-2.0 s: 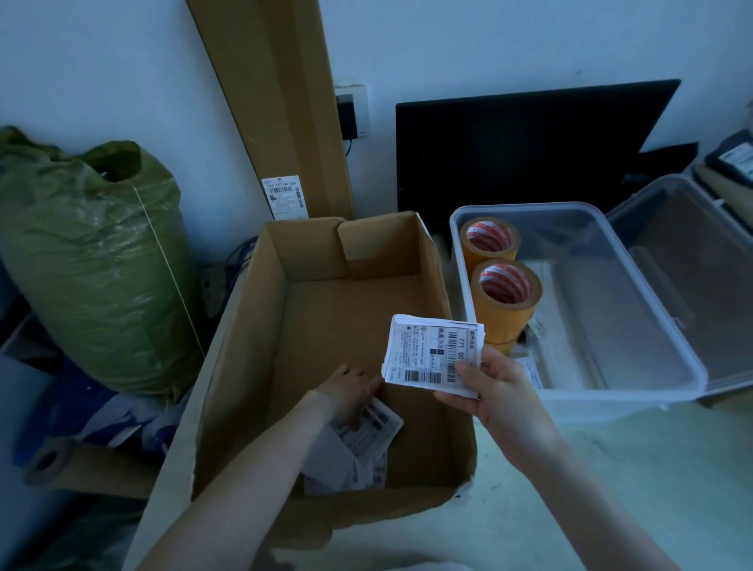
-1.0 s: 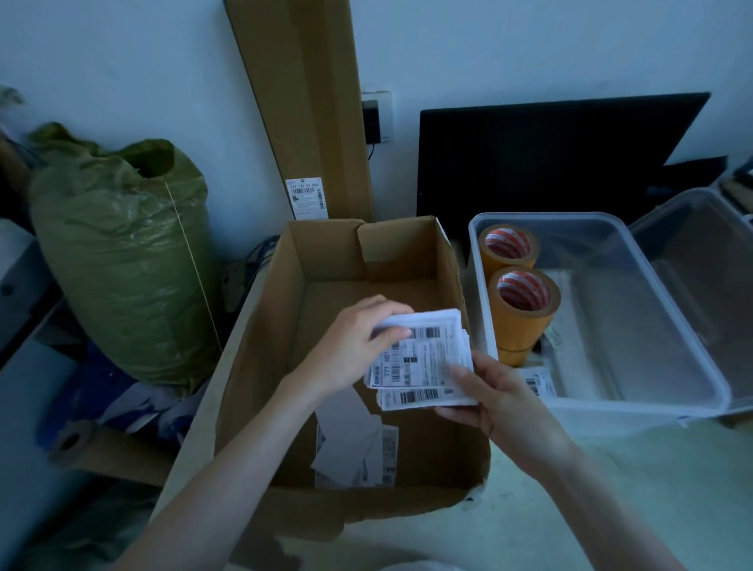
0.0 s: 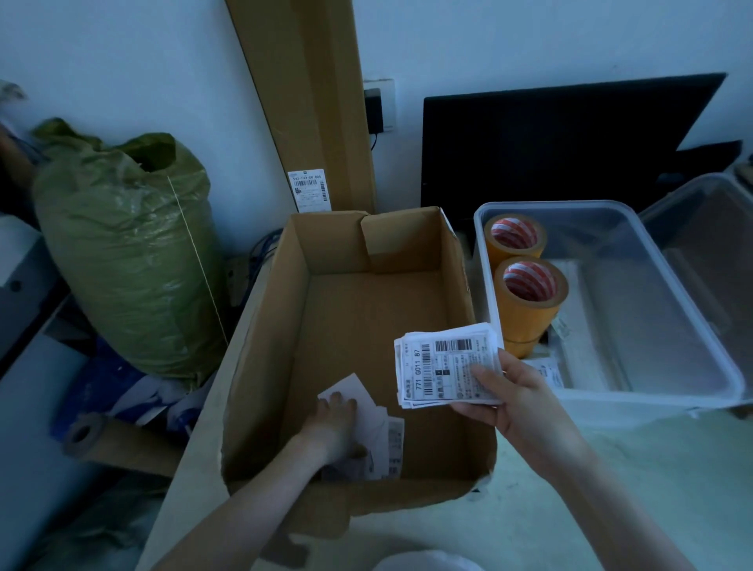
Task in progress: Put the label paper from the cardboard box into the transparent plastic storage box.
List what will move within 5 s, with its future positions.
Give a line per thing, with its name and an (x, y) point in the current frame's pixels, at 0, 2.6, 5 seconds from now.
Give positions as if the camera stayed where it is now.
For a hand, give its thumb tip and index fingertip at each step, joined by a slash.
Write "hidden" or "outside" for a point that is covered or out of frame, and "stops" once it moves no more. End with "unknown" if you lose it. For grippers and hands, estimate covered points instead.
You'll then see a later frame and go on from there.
thick stack of shipping labels: (447, 367) (464, 361) (468, 356)
white shipping label: hidden (362, 432) (359, 377)
small bunch of shipping labels: (356, 429) (360, 444) (360, 444)
left hand: (366, 449)/(355, 401) (369, 414)/(372, 379) (327, 343)/(342, 356)
right hand: (471, 365)/(458, 349) (487, 365)/(476, 346) (495, 356)/(480, 341)

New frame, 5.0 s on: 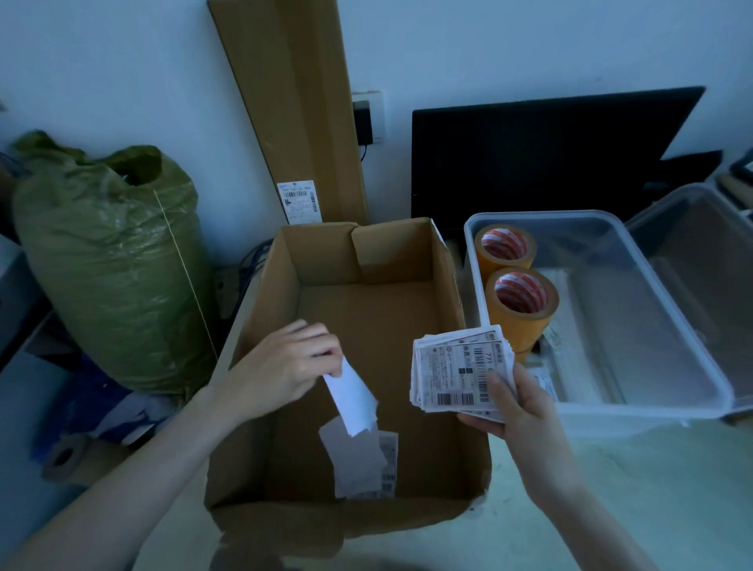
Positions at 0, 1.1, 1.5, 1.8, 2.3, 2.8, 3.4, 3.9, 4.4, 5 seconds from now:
thick stack of shipping labels: (461, 372) (472, 375) (533, 337) (542, 371) (519, 387) (528, 387) stops
white shipping label: (351, 396) (470, 373) (530, 335) hidden hidden hidden hidden hidden hidden hidden
small bunch of shipping labels: (353, 457) (353, 457) (353, 457) (353, 457) (353, 457) (353, 457) (357, 446) (350, 443) (346, 384) (380, 387)
left hand: (318, 361)/(333, 373) (465, 333)/(478, 324) (471, 304)/(489, 311) (445, 316)/(462, 320) (429, 332)/(446, 336) (389, 359)/(401, 357) (369, 479)/(371, 417) (359, 447)/(372, 414) (351, 363)/(346, 352) (335, 351)/(362, 356)
right hand: (488, 371)/(473, 356) (484, 369)/(473, 351) (561, 335)/(543, 328) (572, 368)/(558, 362) (564, 385)/(540, 367) (523, 340)/(509, 335) (434, 394)/(416, 396) (438, 391)/(420, 393) (422, 393)/(417, 381) (407, 392)/(397, 385)

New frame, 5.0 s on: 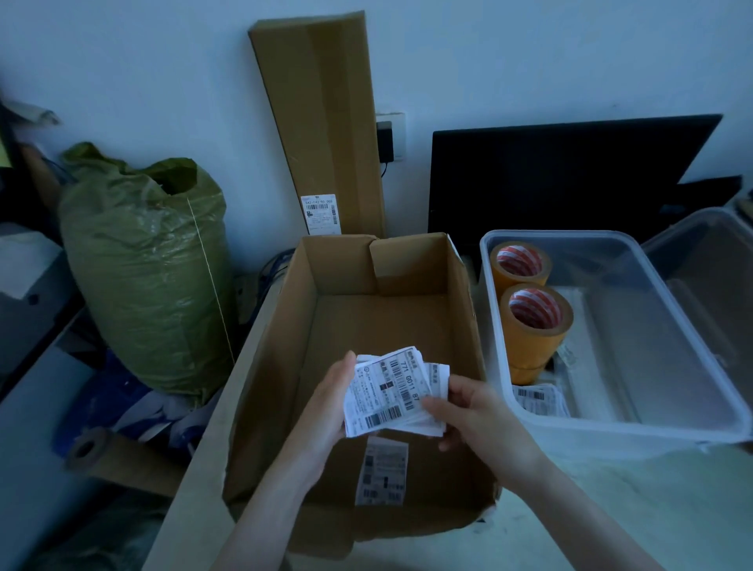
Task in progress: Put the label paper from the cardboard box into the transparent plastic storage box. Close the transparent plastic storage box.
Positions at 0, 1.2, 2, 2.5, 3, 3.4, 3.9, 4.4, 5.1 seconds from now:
small bunch of shipping labels: (394, 393) (453, 373) (464, 377) (439, 385) (465, 347) (521, 353) (562, 372) (531, 410) (524, 395)
white shipping label: (382, 471) (383, 474) (364, 412) (421, 402) hidden hidden hidden hidden hidden
left hand: (354, 355)/(378, 362) (383, 455)/(393, 414) (371, 384)/(376, 388) (436, 368)/(421, 366) (443, 332)/(444, 336) (497, 325)/(506, 298) (528, 338)/(530, 348) (514, 347)/(517, 347) (509, 344)/(507, 341)
right hand: (421, 399)/(412, 391) (478, 381)/(461, 377) (494, 388)/(478, 382) (458, 393)/(442, 392) (493, 367)/(487, 366) (546, 362)/(530, 355) (601, 370)/(600, 375) (574, 398)/(551, 395) outside

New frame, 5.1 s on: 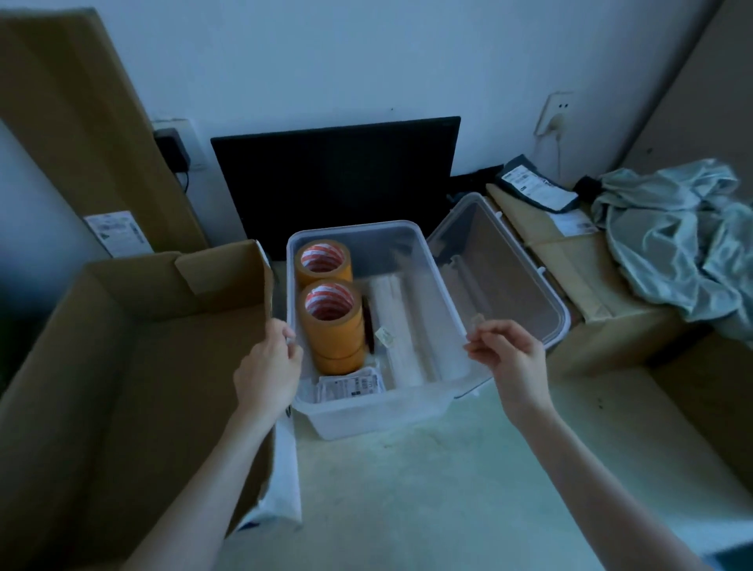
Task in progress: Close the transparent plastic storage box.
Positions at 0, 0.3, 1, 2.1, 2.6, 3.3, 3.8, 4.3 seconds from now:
transparent plastic lid: (494, 283) (494, 283) (486, 274) (365, 303) (369, 303) stops
left hand: (293, 340)/(291, 338) (291, 342)/(281, 324) (289, 339)/(281, 319) (289, 349)/(276, 329) (297, 354)/(281, 335) (297, 368)/(282, 345) (297, 372)/(281, 351) (291, 362)/(280, 340)
right hand: (483, 338)/(479, 333) (484, 386)/(486, 402) (494, 332)/(484, 327) (394, 342)/(391, 302) (430, 332)/(441, 305) (446, 348)/(450, 320) (459, 359)/(455, 335) (455, 351)/(451, 326)

